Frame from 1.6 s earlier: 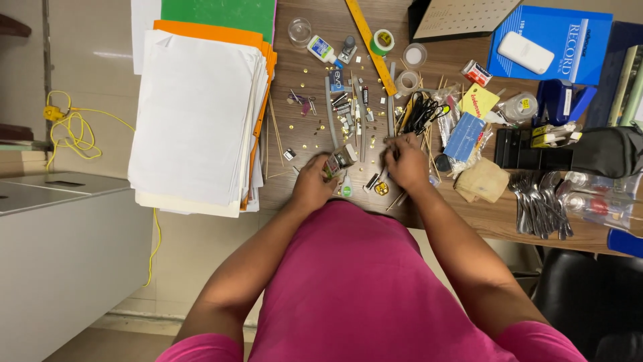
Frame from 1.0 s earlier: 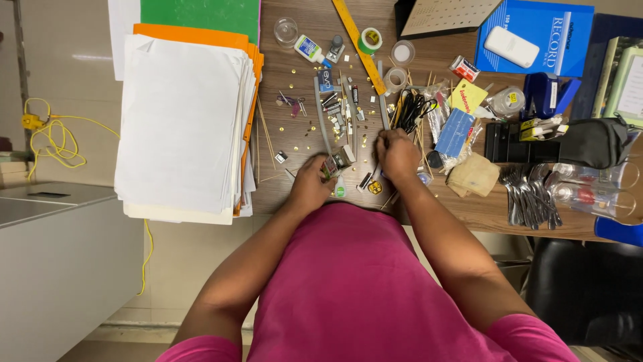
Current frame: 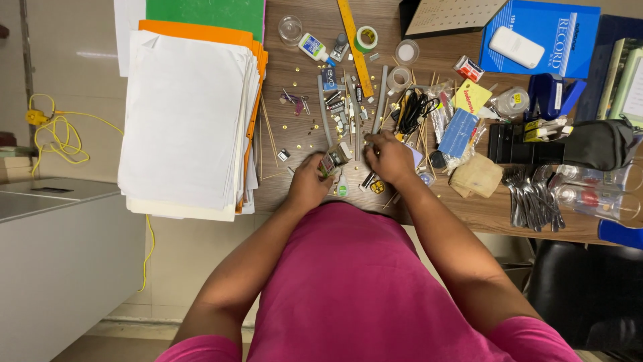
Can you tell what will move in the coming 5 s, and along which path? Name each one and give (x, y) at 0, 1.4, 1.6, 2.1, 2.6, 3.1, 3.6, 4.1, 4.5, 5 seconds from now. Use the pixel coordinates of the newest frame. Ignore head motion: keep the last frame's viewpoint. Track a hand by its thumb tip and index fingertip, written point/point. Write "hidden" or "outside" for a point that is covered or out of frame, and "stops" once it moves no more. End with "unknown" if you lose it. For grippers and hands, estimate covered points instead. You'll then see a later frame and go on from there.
small green and white staple box: (335, 158) (339, 159) (339, 161) (335, 162) (323, 165) (325, 163) (329, 158) (312, 162) (308, 162) (317, 157)
left hand: (333, 178)/(328, 157) (335, 178)/(330, 160) (338, 179)/(332, 160) (335, 179)/(330, 159) (322, 183)/(316, 164) (324, 181)/(316, 161) (330, 174)/(324, 155) (310, 180)/(304, 160) (307, 179)/(300, 159) (314, 176)/(307, 156)
right hand: (368, 150)/(366, 138) (363, 164)/(377, 168) (351, 169)/(355, 163) (369, 148)/(363, 143) (366, 136)/(369, 131) (370, 135)/(372, 136) (348, 155)/(344, 149) (343, 141)/(349, 131) (346, 136)/(350, 134) (347, 149)/(346, 148)

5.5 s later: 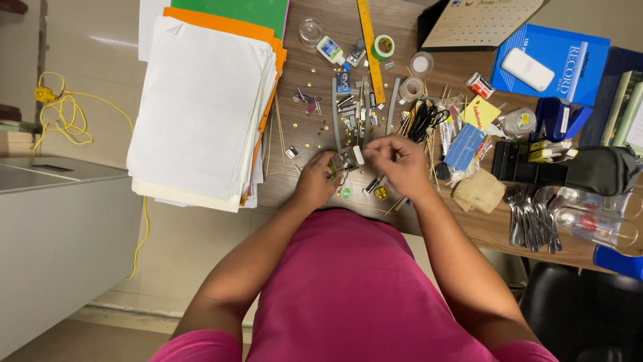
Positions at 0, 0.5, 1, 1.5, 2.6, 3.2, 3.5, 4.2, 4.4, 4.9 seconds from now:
small green and white staple box: (344, 161) (324, 155) (316, 153) (332, 145) (320, 145) (325, 139) (327, 138) (334, 156) (334, 148) (327, 144)
left hand: (341, 176)/(336, 157) (332, 171)/(322, 153) (320, 170)/(310, 147) (329, 162)/(324, 140) (320, 162)/(312, 140) (330, 162)/(324, 150) (327, 163)/(321, 150) (336, 173)/(332, 150) (332, 168)/(327, 147) (322, 165)/(317, 143)
right hand: (368, 155)/(371, 150) (374, 147)/(374, 141) (359, 137)/(361, 124) (346, 155)/(345, 132) (365, 136)/(368, 130) (363, 134)/(369, 130) (371, 137)/(376, 134) (349, 153)/(354, 140) (380, 129)/(379, 121) (354, 128)/(361, 123)

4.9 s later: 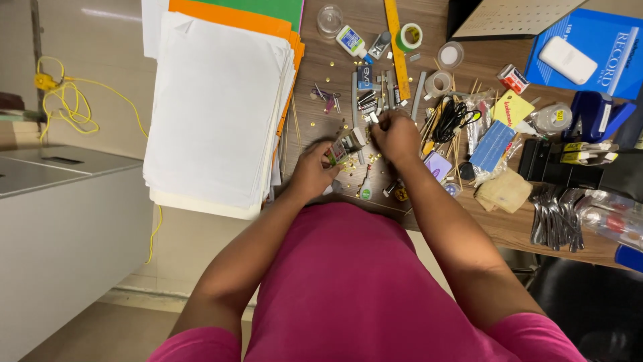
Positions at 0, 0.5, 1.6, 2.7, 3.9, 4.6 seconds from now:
small green and white staple box: (346, 146) (346, 144) (343, 133) (349, 127) (340, 134) (346, 143)
short strip of staples: (415, 57) (415, 57) (422, 48) (381, 95) hidden hidden
left hand: (341, 167)/(335, 144) (345, 162)/(338, 139) (345, 152)/(336, 133) (348, 148)/(339, 127) (340, 154)/(332, 132) (347, 162)/(340, 139)
right hand: (374, 128)/(381, 122) (374, 152)/(380, 144) (416, 55)/(422, 46) (386, 112)/(383, 97) (385, 111)/(381, 104) (368, 142)/(367, 126)

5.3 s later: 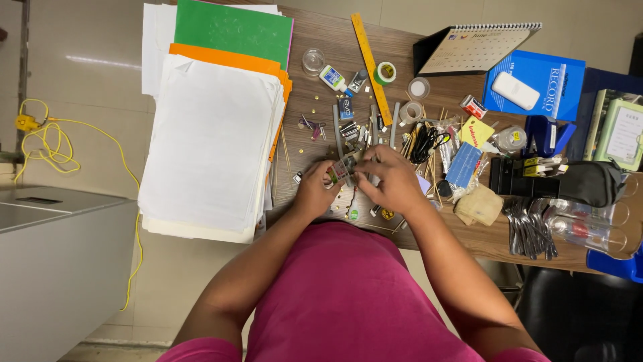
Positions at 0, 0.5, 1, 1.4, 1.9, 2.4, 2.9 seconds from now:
small green and white staple box: (341, 169) (361, 178) (381, 197) (404, 203) (421, 214) (423, 206) (398, 198)
left hand: (343, 183)/(335, 162) (359, 193)/(352, 171) (380, 214)/(372, 193) (401, 222)/(394, 203) (416, 231)/(410, 213) (418, 221)/(411, 205) (390, 211)/(384, 193)
right hand: (361, 180)/(358, 169) (371, 174)/(367, 152) (405, 189)/(395, 178) (431, 183)/(423, 180) (445, 208)/(439, 198) (451, 196)/(439, 178) (413, 201)/(419, 172)

